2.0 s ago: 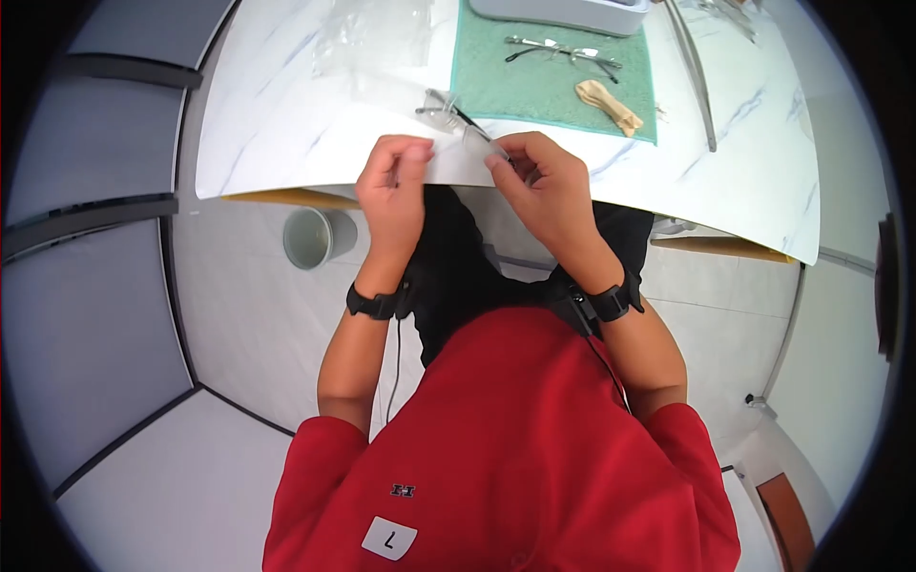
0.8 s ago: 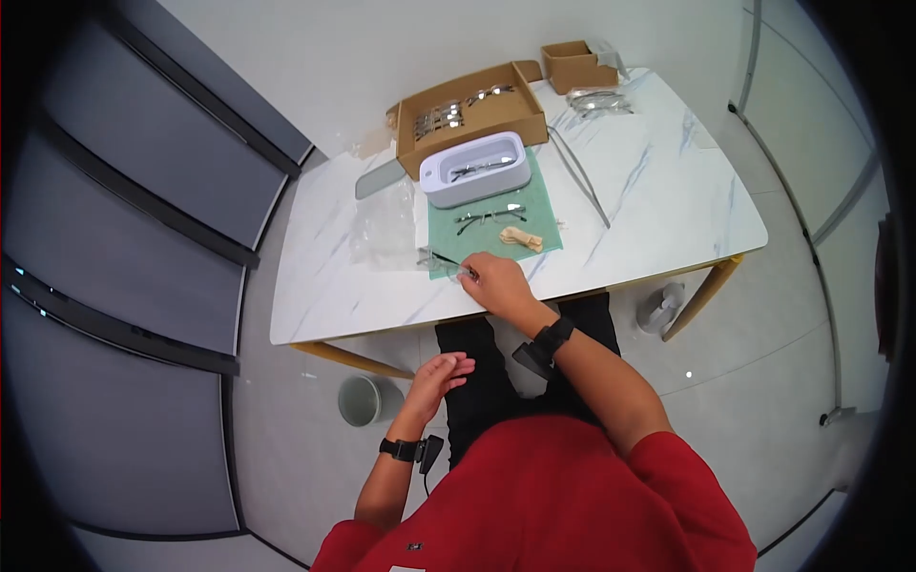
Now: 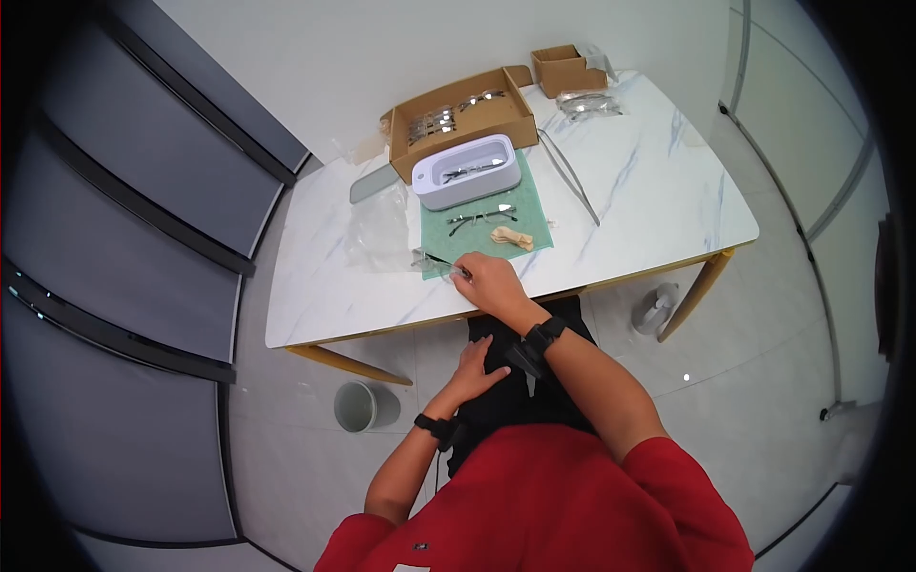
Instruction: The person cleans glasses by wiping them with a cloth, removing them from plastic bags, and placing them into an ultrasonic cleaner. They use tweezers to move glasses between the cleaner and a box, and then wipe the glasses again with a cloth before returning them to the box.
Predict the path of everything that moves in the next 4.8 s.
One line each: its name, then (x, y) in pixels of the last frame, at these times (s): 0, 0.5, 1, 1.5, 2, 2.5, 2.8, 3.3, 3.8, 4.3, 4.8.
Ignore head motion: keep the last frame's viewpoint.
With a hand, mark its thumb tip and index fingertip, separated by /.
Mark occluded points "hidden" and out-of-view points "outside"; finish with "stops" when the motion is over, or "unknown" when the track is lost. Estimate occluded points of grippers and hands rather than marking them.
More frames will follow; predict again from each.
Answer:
left hand: (506, 371)/(490, 335) (504, 376)/(491, 336) (483, 354)/(470, 323) (476, 380)/(456, 344) (479, 382)/(454, 346) (474, 374)/(453, 339) (460, 364)/(439, 333) (448, 359)/(424, 336) (442, 362)/(416, 344) (462, 359)/(442, 337) (449, 384)/(442, 368)

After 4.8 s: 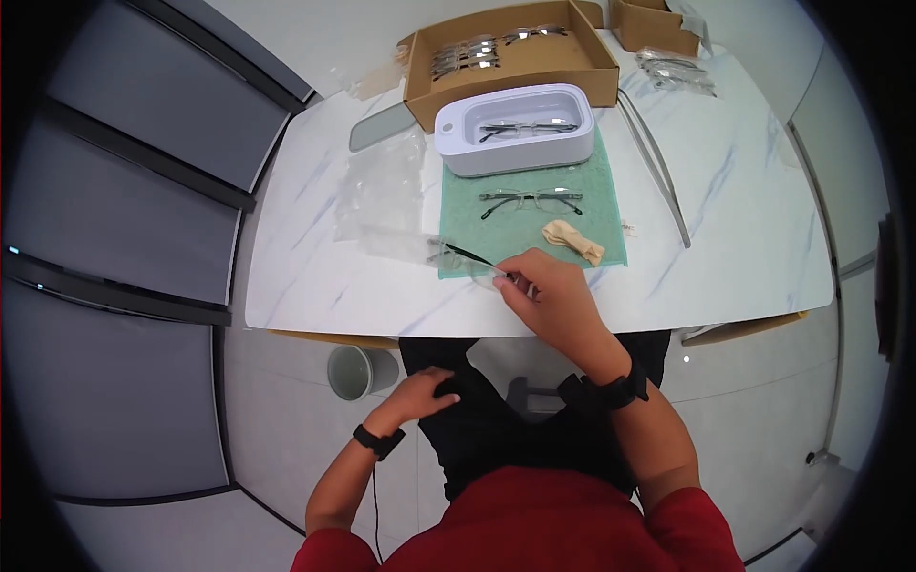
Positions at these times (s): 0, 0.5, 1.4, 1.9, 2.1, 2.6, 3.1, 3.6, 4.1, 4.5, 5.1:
thin black-armed glasses: (469, 260) (478, 243) (485, 227) (478, 241) (470, 249) (467, 256) (468, 261) (449, 275) (476, 285) (474, 287) (617, 249)
clear plastic sleeve: (405, 246) (407, 239) (423, 233) (414, 228) (410, 230) (410, 238) (408, 249) (426, 270) (471, 288) (474, 290) (623, 259)
left hand: (458, 397)/(452, 372) (407, 297)/(404, 297) (444, 246)/(420, 245) (424, 247)/(415, 249) (420, 250)/(412, 252) (419, 259)/(412, 262) (436, 271)/(430, 272) (474, 290)/(469, 292) (502, 292)/(488, 258) (481, 320)/(467, 292) (543, 303)/(537, 256)
right hand: (502, 285)/(506, 274) (515, 266)/(522, 258) (521, 256)/(530, 250) (517, 262)/(525, 252) (513, 269)/(518, 256) (506, 271)/(514, 263) (504, 273)/(512, 267) (498, 286)/(503, 275) (509, 279)/(511, 270) (515, 276)/(510, 265) (675, 210)/(667, 209)

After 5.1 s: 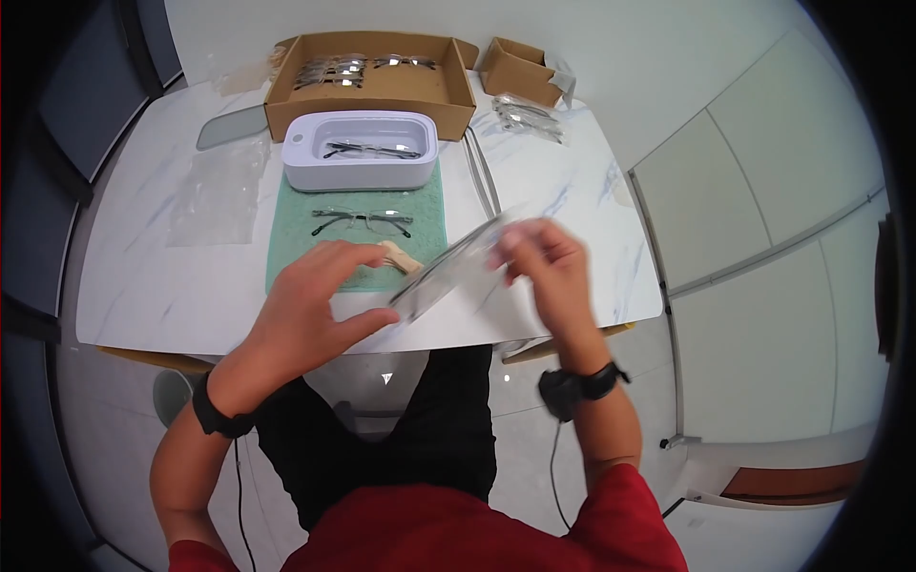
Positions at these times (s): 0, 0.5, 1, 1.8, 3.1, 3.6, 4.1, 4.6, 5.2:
thin black-armed glasses: (451, 267) (550, 138) (535, 144) stops
clear plastic sleeve: (457, 276) (548, 142) (536, 147) stops
thin black-armed glasses: (362, 220) (362, 220) (362, 220) (362, 220) (373, 214) (373, 213) (346, 196) (283, 285) (289, 295)
clear plastic sleeve: hidden hidden hidden (193, 242) (199, 232) (202, 225) (192, 247) (205, 260) (203, 276)
left hand: (377, 318)/(373, 271) (281, 320)/(274, 281) (279, 318)/(266, 284) (271, 323)/(256, 294) (243, 232)/(224, 231) (220, 232)/(217, 233) (218, 262)/(216, 262) (239, 284)/(237, 281) (240, 288)/(236, 287)
right hand: (509, 235)/(500, 234) (585, 140)/(581, 141) (574, 139)/(590, 135) (489, 217)/(499, 191) (414, 231)/(415, 224) (414, 231)/(415, 224) (399, 248)/(403, 236) (324, 311)/(325, 302) (326, 330)/(330, 326)

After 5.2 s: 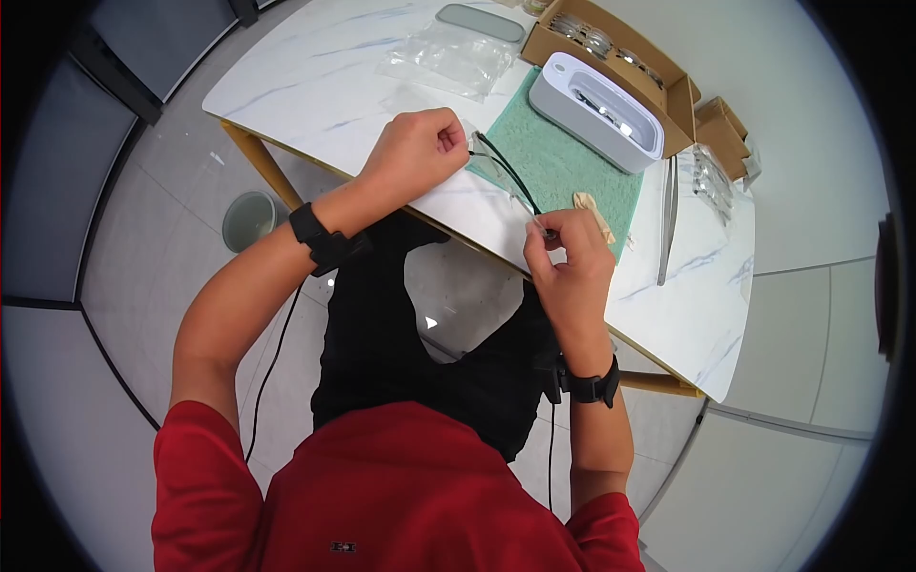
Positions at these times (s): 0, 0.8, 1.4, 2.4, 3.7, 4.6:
thin black-armed glasses: (508, 180) (506, 195) (495, 176) (548, 183) (708, 218) (709, 201)
clear plastic sleeve: (432, 112) (456, 110) (473, 144) (553, 188) (708, 219) (710, 201)
left hand: (461, 145)/(453, 142) (469, 149)/(465, 144) (500, 196)/(497, 190) (493, 152)/(487, 137) (520, 202)/(548, 165) (514, 194)/(523, 170)
right hand: (535, 228)/(545, 227) (527, 242)/(536, 238) (520, 214)/(533, 212) (599, 213)/(596, 194) (732, 234)/(732, 236) (599, 224)/(611, 206)

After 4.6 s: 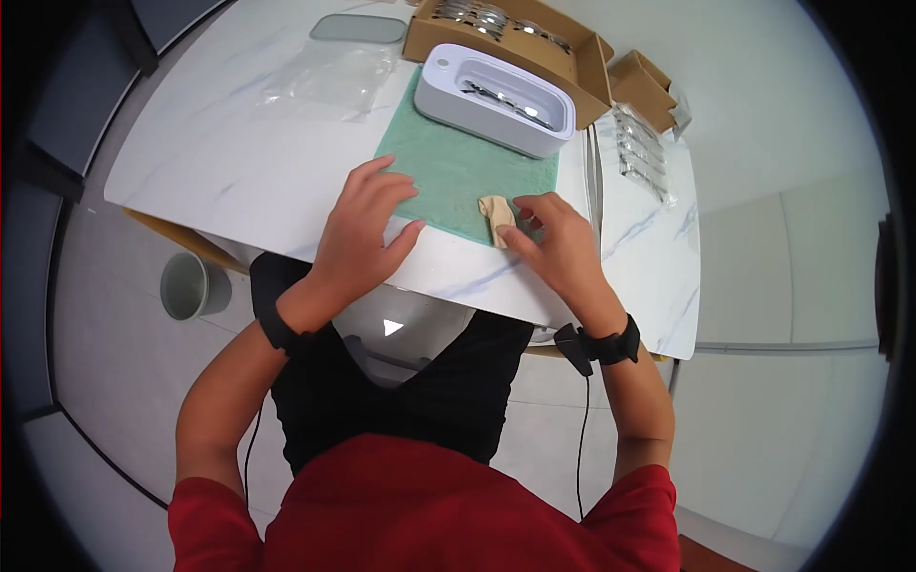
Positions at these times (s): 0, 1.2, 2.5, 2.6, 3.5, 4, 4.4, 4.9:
thin black-armed glasses: (507, 104) (507, 104) (507, 104) (509, 100) (513, 102) (468, 174) stops
long metal tweezers: (594, 186) (650, 172) (587, 132) (585, 131) (620, 170) (575, 208) (634, 64) (585, 44)
beige wiping cloth: (498, 219) (530, 251) stops
left hand: (410, 224)/(412, 197) (409, 227)/(399, 226) (411, 228)/(402, 226) stops
right hand: (512, 229)/(523, 206) (652, 234)/(653, 221) (641, 174)/(642, 155) (640, 172)/(640, 154) (670, 229)/(670, 202) (657, 258)/(651, 229) (678, 114)/(682, 98) (621, 63)/(623, 64)

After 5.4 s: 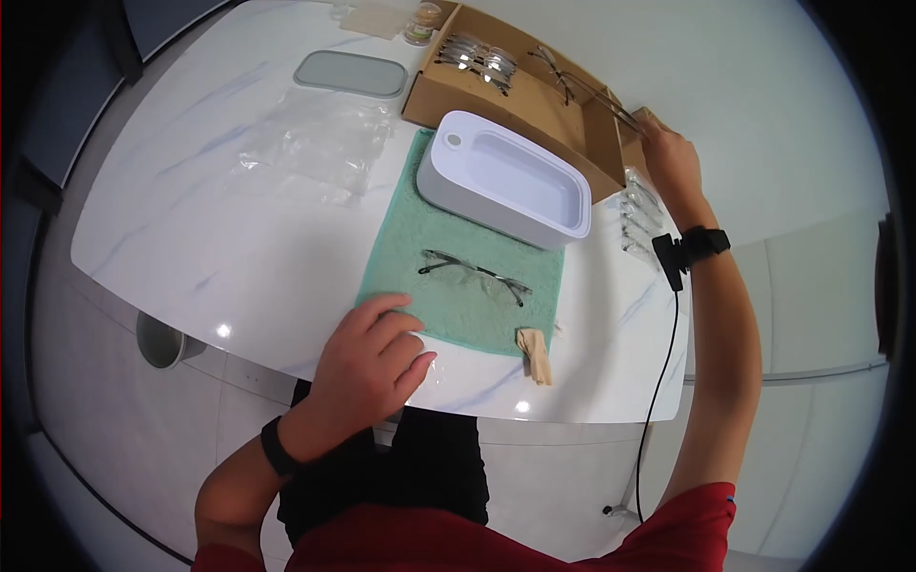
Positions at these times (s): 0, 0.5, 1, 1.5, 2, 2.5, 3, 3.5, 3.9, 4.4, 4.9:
thin black-armed glasses: (475, 275) (475, 275) (475, 275) (475, 275) (475, 275) (475, 275) (475, 275) (475, 275) (475, 275) (479, 272) (493, 293)
thin black-armed glasses: (552, 73) (598, 97) (522, 187) stops
long metal tweezers: (604, 100) (684, 177) (619, 257) (695, 276) (603, 276) (601, 287) stops
beige wiping cloth: (535, 355) (535, 355) (535, 355) (535, 355) (535, 355) (535, 355) (535, 355) (535, 355) (535, 355) (533, 350) (515, 330)
left hand: (420, 357)/(413, 354) (420, 357)/(410, 358) (419, 357)/(409, 361) (419, 355)/(408, 359) (417, 349)/(417, 343) (412, 209)/(457, 155) (427, 183)/(459, 148) (427, 184)/(450, 144) (386, 248)/(406, 218) (432, 270)/(438, 249) (457, 297)/(447, 280)
right hand: (648, 137)/(645, 130) (725, 258)/(727, 232) (676, 310)/(679, 285) (686, 333)/(691, 320) (599, 310)/(613, 302) (617, 307)/(609, 306) (607, 312)/(604, 310) (611, 312)/(607, 311) (613, 309)/(608, 307) (571, 368)/(584, 349) (532, 362)/(540, 347)

